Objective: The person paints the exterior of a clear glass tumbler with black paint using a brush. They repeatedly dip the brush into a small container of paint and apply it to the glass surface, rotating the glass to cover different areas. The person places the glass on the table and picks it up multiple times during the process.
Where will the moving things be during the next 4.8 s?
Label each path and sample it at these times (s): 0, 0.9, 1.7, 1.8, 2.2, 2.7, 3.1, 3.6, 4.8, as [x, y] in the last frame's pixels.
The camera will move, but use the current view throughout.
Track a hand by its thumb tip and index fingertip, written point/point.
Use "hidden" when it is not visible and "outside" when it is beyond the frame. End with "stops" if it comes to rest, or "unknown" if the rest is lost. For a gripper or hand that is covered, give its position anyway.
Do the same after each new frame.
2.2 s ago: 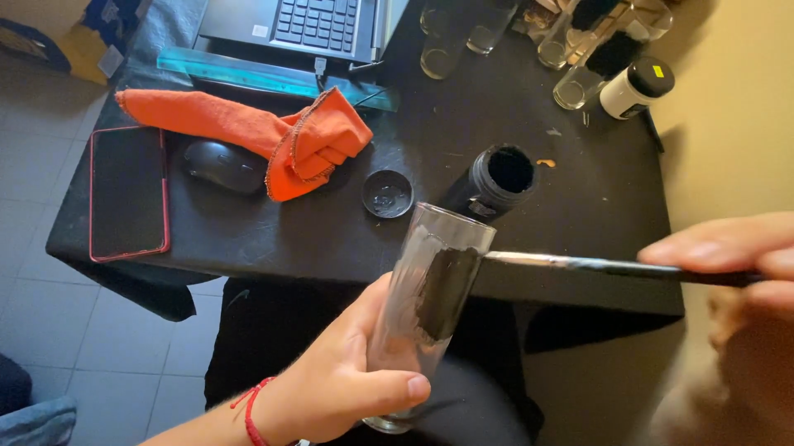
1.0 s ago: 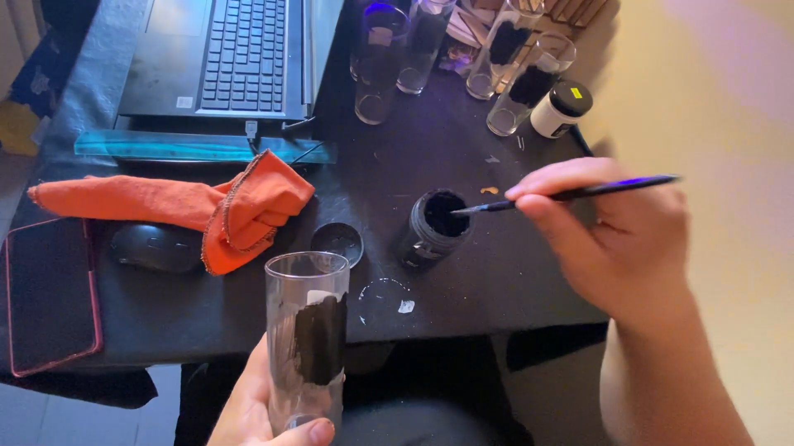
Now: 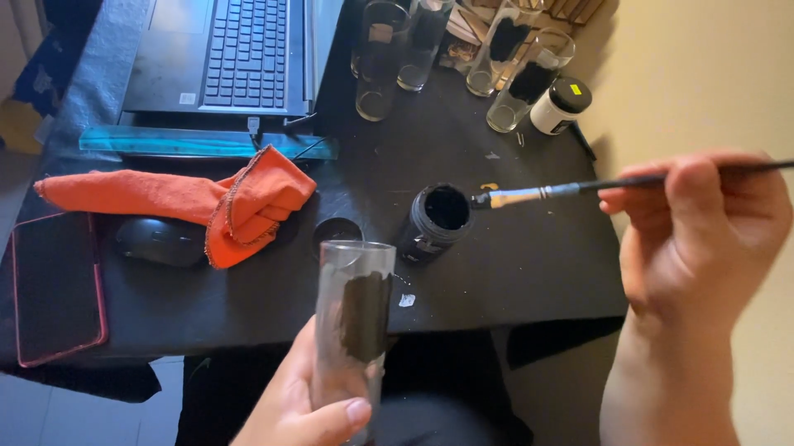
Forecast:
flat paintbrush with black handle: [627, 183] [437, 372] [501, 396] [500, 355] [489, 397] [469, 429] [477, 361] [490, 338] [557, 206]
tall glass with solid black paint patch: [352, 341] [355, 351] [329, 353] [340, 353] [343, 353] [342, 355] [347, 350] [342, 351] [324, 366]
left hand: [362, 401]/[359, 293] [378, 410]/[366, 304] [338, 418]/[342, 292] [354, 417]/[347, 295] [361, 419]/[348, 308] [359, 422]/[352, 315] [364, 423]/[347, 310] [362, 428]/[343, 316] outside/[323, 324]
right hand: [684, 164]/[686, 165] outside outside/[560, 411] [574, 432]/[581, 414] outside/[563, 437] outside outside/[550, 426] [602, 420]/[598, 396] [604, 213]/[602, 194]

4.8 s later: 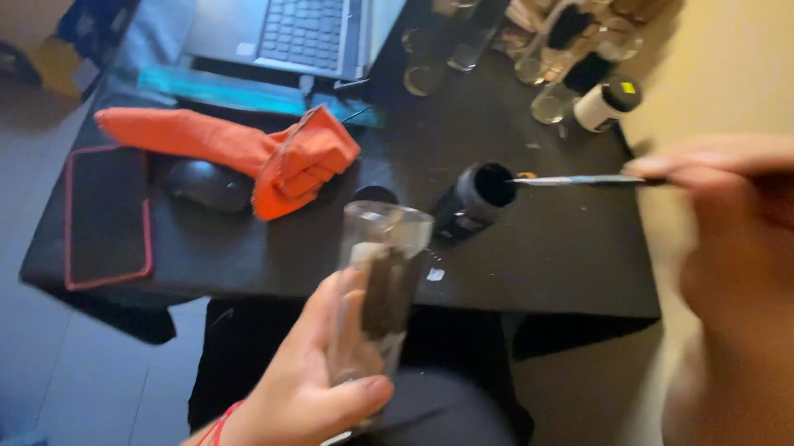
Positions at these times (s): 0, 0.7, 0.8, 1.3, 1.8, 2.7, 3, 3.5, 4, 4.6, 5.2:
flat paintbrush with black handle: [627, 181] [532, 155] [539, 154] [627, 247] [523, 373] [530, 304] [528, 342] [521, 314] [492, 360] [542, 347] [542, 387]
tall glass with solid black paint patch: [375, 310] [328, 307] [329, 307] [390, 309] [388, 310] [376, 297] [369, 296] [377, 294] [374, 296] [379, 305] [381, 312]
left hand: [384, 385]/[372, 274] [350, 358]/[326, 262] [351, 358]/[327, 263] [397, 365]/[406, 276] [393, 368]/[409, 272] [400, 358]/[391, 257] [392, 355]/[388, 256] [399, 355]/[387, 260] [399, 356]/[387, 262] [387, 365]/[403, 262] [369, 372]/[407, 285]
right hand: [681, 189]/[674, 174] [508, 167]/[513, 173] [525, 154]/[528, 160] [706, 231]/[701, 241] [591, 428]/[577, 390] [596, 417]/[614, 389] [605, 412]/[623, 389] [589, 393]/[605, 373] [567, 430]/[548, 399] [612, 403]/[653, 391] outside/[605, 413]

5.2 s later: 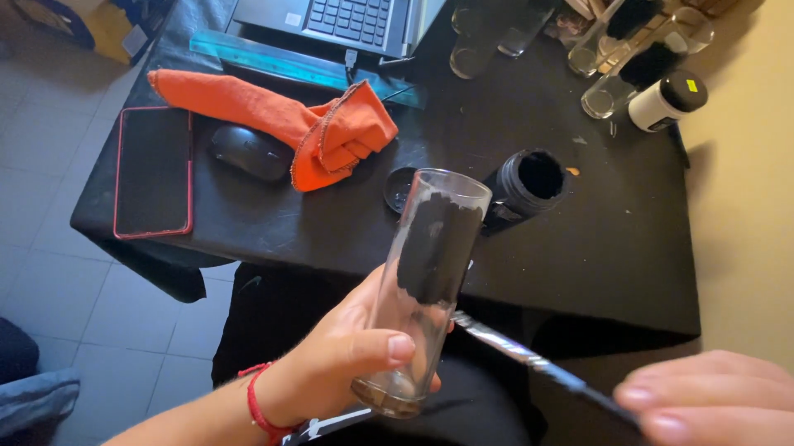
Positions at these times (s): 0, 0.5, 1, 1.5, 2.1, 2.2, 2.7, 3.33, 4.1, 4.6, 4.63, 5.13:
flat paintbrush with black handle: [581, 388] [597, 393] [613, 398] [594, 375] [599, 273] [617, 266] [632, 302] [634, 353] [582, 323] [626, 351] [616, 348] [647, 305]
tall glass with solid black paint patch: [422, 292] [417, 296] [417, 299] [417, 302] [423, 314] [416, 309] [426, 326] [419, 318] [423, 314] [424, 313] [424, 312] [424, 326]
left hand: [410, 349]/[446, 268] [384, 344]/[455, 284] [372, 340]/[455, 316] [364, 340]/[438, 358] [364, 355]/[445, 365] [358, 351]/[431, 367] [353, 369]/[485, 333] [357, 363]/[489, 322] [358, 361]/[448, 358] [354, 364]/[487, 312] [355, 364]/[487, 311] [352, 376]/[483, 338]

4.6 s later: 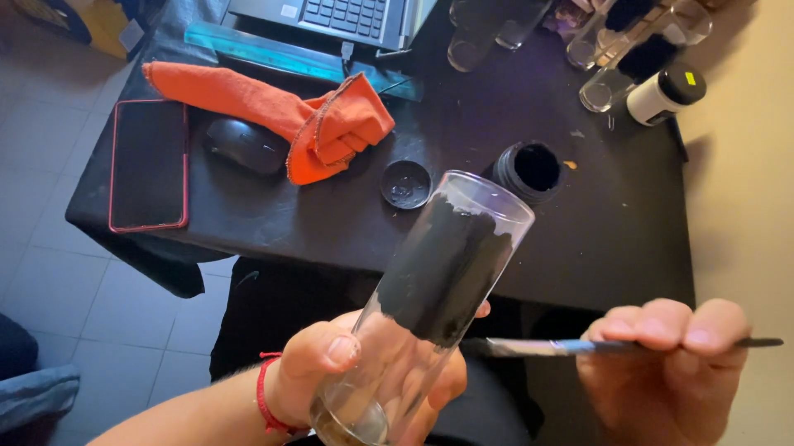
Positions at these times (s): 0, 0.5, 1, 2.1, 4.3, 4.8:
flat paintbrush with black handle: [614, 346] [645, 303] [710, 390] [626, 324] hidden hidden
tall glass with solid black paint patch: [422, 310] [422, 324] [433, 317] [442, 308] [469, 291] [487, 311]
left hand: [353, 361]/[485, 308] [349, 374]/[481, 335] [404, 390]/[473, 295] [430, 374]/[463, 288] [477, 372]/[482, 273] [485, 379]/[497, 304]
right hand: [680, 355]/[698, 343] [729, 325]/[742, 314] outside [775, 314]/[738, 297] unknown

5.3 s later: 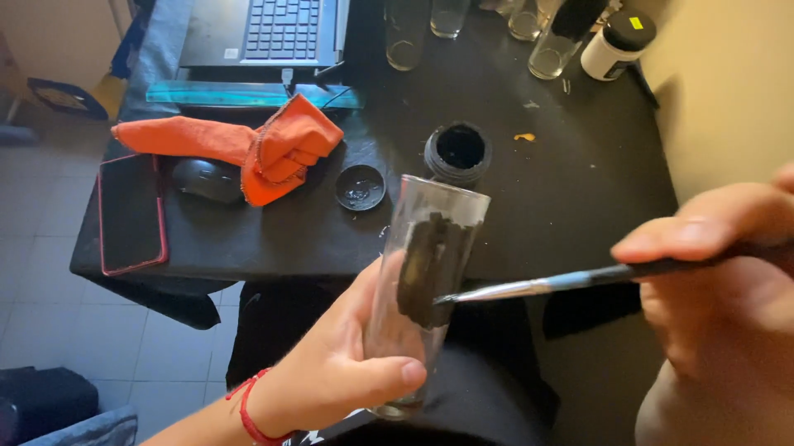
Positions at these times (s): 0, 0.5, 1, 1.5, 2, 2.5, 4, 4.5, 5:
flat paintbrush with black handle: [627, 271] [590, 221] [642, 237] [624, 230] [770, 231] [679, 170] [665, 177] [666, 177] [734, 206]
tall glass with solid black paint patch: [422, 295] [408, 292] [402, 288] [398, 292] [392, 282] outside [602, 59] stops
tall glass with thin gray paint streaks: [404, 30] [404, 30] [404, 30] [404, 30] [404, 30] [404, 30] [404, 30] [404, 30] [422, 12]
left hand: [423, 369]/[441, 260] [418, 374]/[433, 270] [411, 372]/[424, 273] [403, 377]/[424, 270] [375, 373]/[416, 265] [454, 37]/outside [463, 65]/[447, 39] [435, 39]/outside [463, 39]/outside
right hand: [738, 264]/[723, 228] [654, 205]/[666, 134] outside/[774, 209] [741, 199]/[724, 171] outside [650, 206]/[646, 204] [650, 183]/[649, 186] [650, 181]/[652, 180] [773, 241]/[770, 228]

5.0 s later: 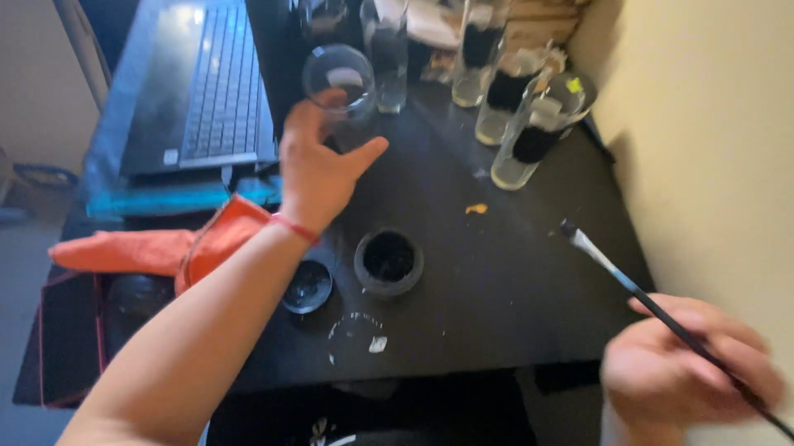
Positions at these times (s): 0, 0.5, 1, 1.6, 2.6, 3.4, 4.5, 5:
flat paintbrush with black handle: [670, 322] [450, 298] [391, 252] [516, 218] [474, 180] [421, 154] [392, 171] [426, 135]
tall glass with thin gray paint streaks: [344, 105] [275, 213] [297, 215] [298, 172] [330, 201] [322, 216] [328, 228] [342, 229]
left hand: [377, 140]/[343, 98] [310, 215]/[251, 167] [312, 217]/[259, 166] [296, 209]/[272, 162] [253, 232]/[322, 189] [229, 231]/[300, 231] [229, 241]/[313, 222] [250, 245]/[334, 212]
right hand: [710, 377]/[713, 346] [408, 293]/[427, 273] [363, 250]/[375, 243] [558, 190]/[560, 203] [523, 174]/[526, 163] [464, 128]/[479, 113] [420, 155]/[455, 138] [459, 119]/[490, 104]

